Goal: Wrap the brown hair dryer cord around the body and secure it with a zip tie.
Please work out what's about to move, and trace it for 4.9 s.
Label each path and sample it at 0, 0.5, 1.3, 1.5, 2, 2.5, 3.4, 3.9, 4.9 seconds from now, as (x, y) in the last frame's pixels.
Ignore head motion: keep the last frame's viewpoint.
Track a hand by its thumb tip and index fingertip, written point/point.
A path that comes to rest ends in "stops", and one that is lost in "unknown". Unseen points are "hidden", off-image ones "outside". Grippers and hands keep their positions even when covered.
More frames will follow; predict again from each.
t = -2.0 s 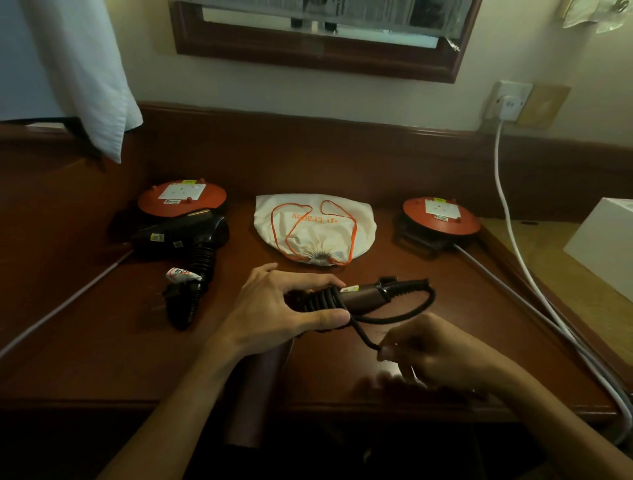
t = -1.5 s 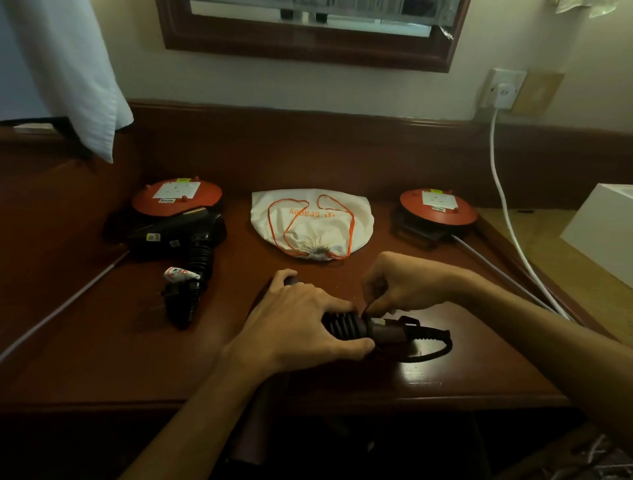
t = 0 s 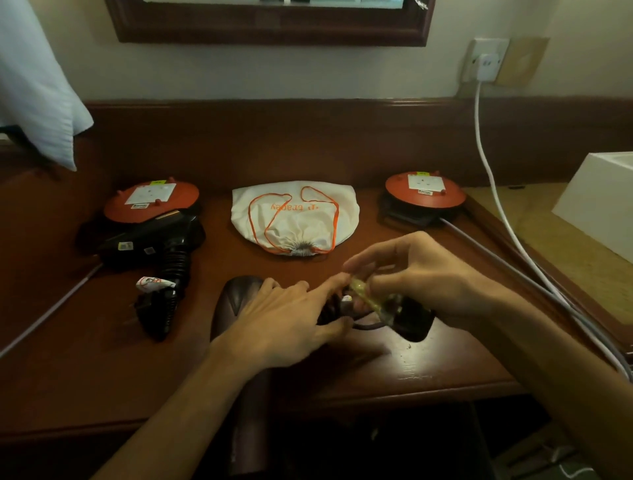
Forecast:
brown hair dryer with cord: (265, 336) (268, 330) (275, 330) (273, 327) (268, 321) (265, 317) (283, 313) (287, 315) (281, 315)
left hand: (356, 316)/(353, 274) (345, 296)/(336, 271) (362, 289)/(349, 284) (352, 279)/(339, 271) (343, 279)/(329, 266) (343, 275)/(326, 260) (357, 253)/(343, 251) (373, 258)/(350, 249) (360, 252)/(341, 242)
right hand: (368, 289)/(348, 273) (385, 321)/(379, 315) (372, 345)/(383, 290) (359, 324)/(392, 278) (380, 282)/(365, 299) (371, 285)/(359, 280) (384, 279)/(393, 241) (403, 254)/(392, 260) (398, 273)/(386, 255)

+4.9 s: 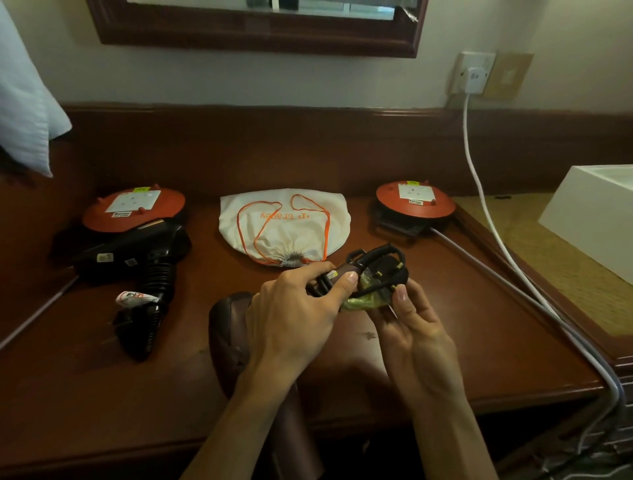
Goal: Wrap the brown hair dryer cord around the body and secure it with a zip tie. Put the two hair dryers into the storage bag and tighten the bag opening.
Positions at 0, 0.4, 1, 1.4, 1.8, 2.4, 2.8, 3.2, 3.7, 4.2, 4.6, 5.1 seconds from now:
brown hair dryer with cord: (272, 335) (273, 335) (273, 329) (277, 322) (292, 320) (311, 300) (420, 281) (458, 255) (455, 254) stops
left hand: (355, 269)/(334, 257) (345, 261)/(332, 256) (343, 260)/(341, 260) (350, 261)/(344, 291) (373, 285)/(377, 279) (314, 301)/(295, 258) (417, 275)/(414, 236) (447, 248)/(453, 219) (349, 255)/(350, 236) (288, 261)/(288, 251) (288, 252)/(287, 248) (286, 253)/(284, 248)
right hand: (393, 289)/(380, 270) (387, 279)/(373, 251) (393, 275)/(364, 269) (400, 290)/(376, 282) (410, 330)/(409, 297) (363, 323)/(348, 280) (460, 316)/(458, 277) (480, 284)/(490, 260) (468, 278)/(491, 257) (289, 261)/(297, 246) (301, 255)/(298, 252) (304, 254)/(301, 240)

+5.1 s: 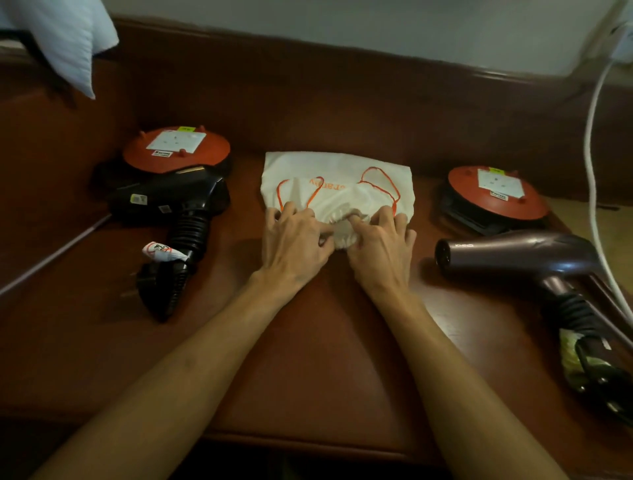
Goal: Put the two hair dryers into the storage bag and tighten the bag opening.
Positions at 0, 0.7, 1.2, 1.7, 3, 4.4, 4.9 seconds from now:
brown hair dryer with cord: (542, 269) (542, 269) (542, 269) (542, 269) (542, 269) (536, 270) (504, 281)
white drawstring storage bag: (337, 193) (337, 193) (335, 198) (339, 194) (331, 192) (337, 231) (334, 225)
left hand: (334, 230)/(331, 223) (309, 230)/(318, 229) (296, 215)/(303, 206) (268, 213)/(261, 177) (231, 201)/(229, 183) (399, 266)/(390, 265) (400, 234)/(397, 233)
right hand: (354, 234)/(353, 217) (376, 223)/(375, 216) (380, 221)/(384, 201) (414, 218)/(409, 196) (427, 230)/(430, 206) (536, 295)/(567, 243) (528, 337)/(571, 258)

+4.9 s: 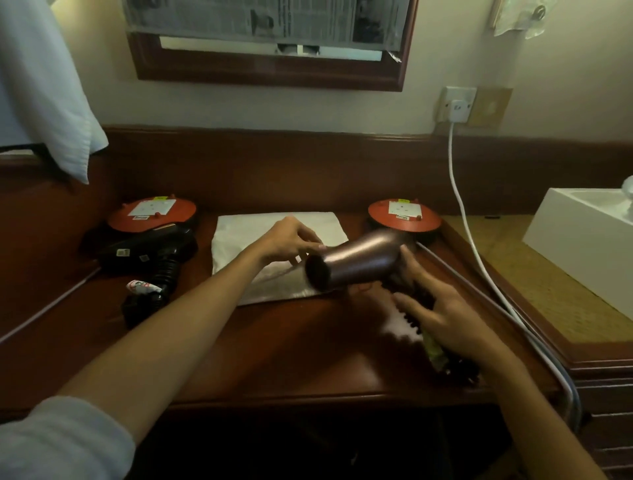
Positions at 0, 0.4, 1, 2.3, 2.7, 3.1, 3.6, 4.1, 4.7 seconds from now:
brown hair dryer with cord: (381, 265) (327, 278) (316, 275) (326, 263) (331, 264) (339, 263) (344, 254) (356, 252) hidden
white drawstring storage bag: (277, 252) (278, 253) (286, 251) (290, 255) (305, 258) (303, 267) (312, 266) (313, 268) (305, 261)
left hand: (320, 249)/(320, 250) (328, 237)/(328, 237) (334, 240)/(332, 239) (350, 230)/(349, 231) (353, 234)/(351, 234) (354, 215)/(355, 215) (358, 210)/(359, 215) (365, 220)/(360, 225) (296, 270)/(284, 247)
right hand: (396, 297)/(405, 241) (338, 297)/(338, 251) (322, 292)/(329, 249) (297, 283)/(300, 267) (319, 262)/(329, 257) (324, 288)/(341, 247) (337, 268)/(351, 261) (356, 281)/(358, 269) (346, 251)/(344, 248)

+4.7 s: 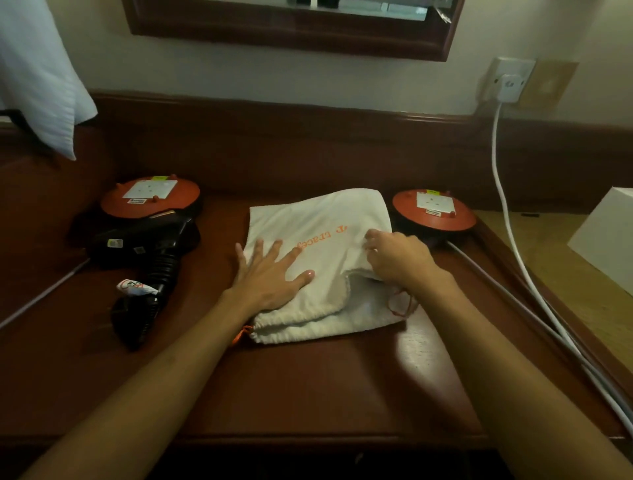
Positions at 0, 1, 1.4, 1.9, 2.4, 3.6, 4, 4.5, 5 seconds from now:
black hair dryer with cord: (156, 251) (156, 251) (156, 251) (156, 251) (168, 238) (352, 295) (297, 291) (307, 275) (294, 264)
white drawstring storage bag: (323, 262) (317, 260) (313, 255) (305, 255) (305, 255) (308, 252) (327, 245) stops
left hand: (312, 271)/(298, 242) (302, 271)/(289, 240) (296, 265)/(279, 238) (211, 252)/(198, 234) (200, 255)/(181, 227) (282, 253)/(285, 260) (292, 219)/(291, 216) (299, 212)/(298, 205) (305, 226)/(304, 218)
right hand: (372, 253)/(368, 249) (357, 259)/(349, 234) (341, 254)/(346, 229) (357, 277)/(367, 244) (348, 273)/(360, 247) (376, 323)/(360, 270) (305, 325)/(301, 272) (306, 309)/(316, 278) (278, 275)/(287, 258)

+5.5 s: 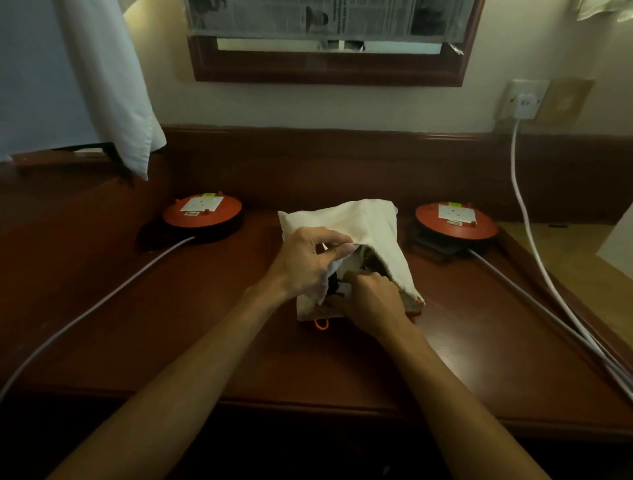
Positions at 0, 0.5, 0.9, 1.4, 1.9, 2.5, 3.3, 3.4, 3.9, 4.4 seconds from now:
white drawstring storage bag: (351, 252) (345, 256) (343, 254) (333, 251) (331, 254) (338, 247) stops
left hand: (351, 247)/(351, 240) (335, 291)/(333, 283) (290, 308)/(282, 276) (207, 285)/(208, 292) (266, 300)/(264, 291) (205, 281)/(208, 286) (292, 285)/(289, 298) (282, 285)/(281, 298) (278, 278)/(275, 291) (286, 277)/(269, 313)
right hand: (321, 299)/(343, 285) (395, 315)/(399, 312) (426, 307)/(430, 313) (469, 301)/(464, 310) (389, 305)/(394, 300) (472, 301)/(457, 311) (388, 293)/(390, 309) (401, 291)/(401, 309) (404, 295)/(398, 291) (362, 293)/(365, 310)

